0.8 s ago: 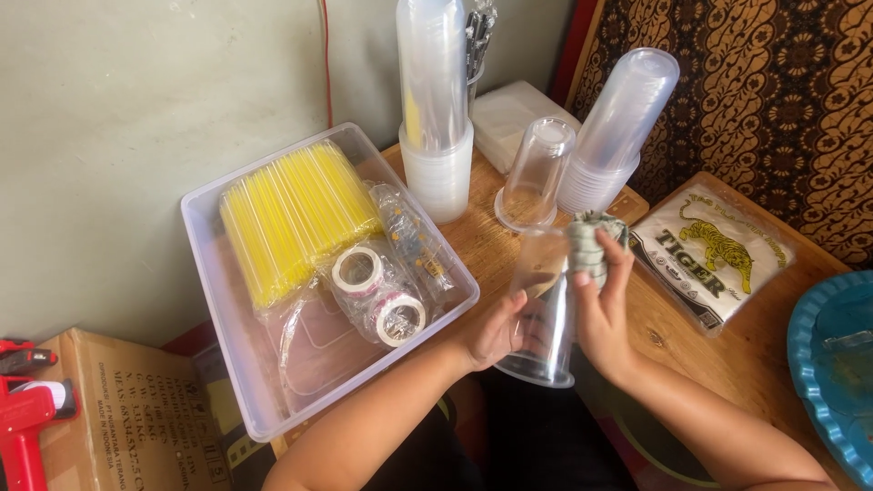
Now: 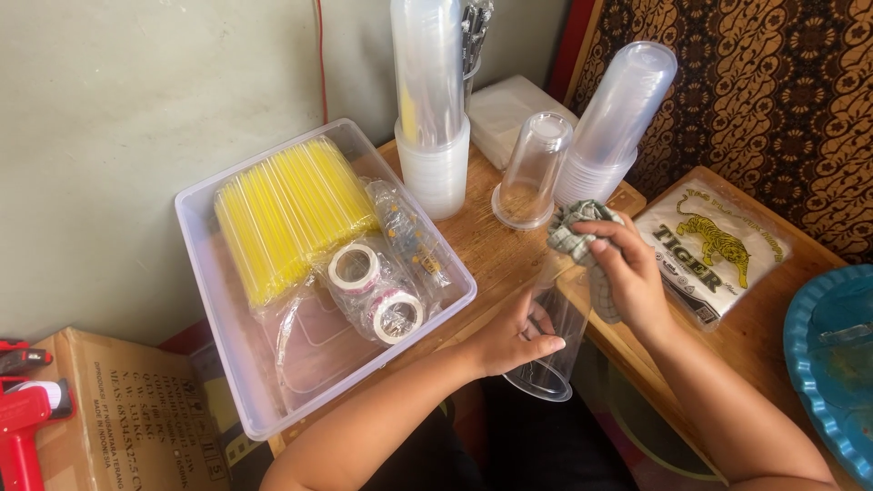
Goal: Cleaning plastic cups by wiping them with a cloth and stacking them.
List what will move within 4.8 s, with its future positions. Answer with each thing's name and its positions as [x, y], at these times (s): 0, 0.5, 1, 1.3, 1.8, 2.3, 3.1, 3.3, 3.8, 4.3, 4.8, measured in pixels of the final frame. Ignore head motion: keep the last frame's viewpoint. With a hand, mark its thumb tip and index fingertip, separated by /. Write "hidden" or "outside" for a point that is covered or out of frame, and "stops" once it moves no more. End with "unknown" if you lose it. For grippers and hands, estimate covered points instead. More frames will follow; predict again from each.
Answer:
clear plastic cup: [552, 327] [553, 345] [540, 307] [531, 285] [547, 307] [538, 301] [538, 301] [537, 299] [528, 290] [520, 281] [525, 283]
green checked cloth: [587, 239] [585, 269] [588, 253] [538, 280] [569, 237] [565, 263] [577, 256] [575, 255] [567, 253] [552, 262] [563, 260]
left hand: [566, 342]/[554, 274] [538, 333]/[583, 325] [520, 298]/[556, 278] [497, 250]/[549, 262] [549, 292]/[553, 308] [540, 311]/[527, 265] [545, 308]/[534, 262] [543, 306]/[533, 265] [532, 287]/[527, 255] [521, 279]/[512, 256] [535, 290]/[516, 254]
right hand: [593, 247]/[576, 231] [597, 258]/[563, 244] [604, 256]/[600, 223] [534, 322]/[523, 290] [569, 254]/[560, 234] [577, 259]/[566, 239] [579, 263]/[584, 226] [580, 258]/[580, 224] [549, 286]/[554, 250] [552, 303]/[533, 291] [549, 297]/[534, 286]

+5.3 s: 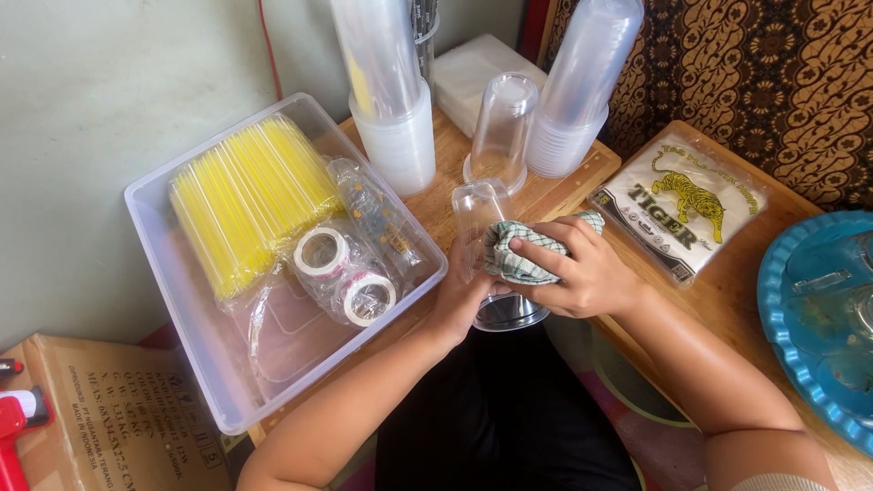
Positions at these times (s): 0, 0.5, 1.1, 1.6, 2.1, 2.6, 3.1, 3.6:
clear plastic cup: [491, 254] [495, 257] [514, 268] [499, 52] [505, 75] [511, 100] [506, 127] [517, 129]
green checked cloth: [529, 251] [529, 248] [570, 191] [519, 232] [516, 232] stops
left hand: [503, 257]/[484, 226] [510, 266]/[485, 225] [528, 315]/[491, 231] [558, 119]/[460, 47] [543, 108]/[472, 74] [537, 130]/[480, 94] [522, 154]/[472, 108] [504, 125]/[469, 72]
right hand: [519, 293]/[516, 283] [508, 285]/[516, 279] [578, 209]/[556, 198] [508, 259]/[487, 246] [507, 259]/[490, 251] [505, 257]/[487, 250] [505, 258]/[488, 250] [501, 257]/[481, 243]

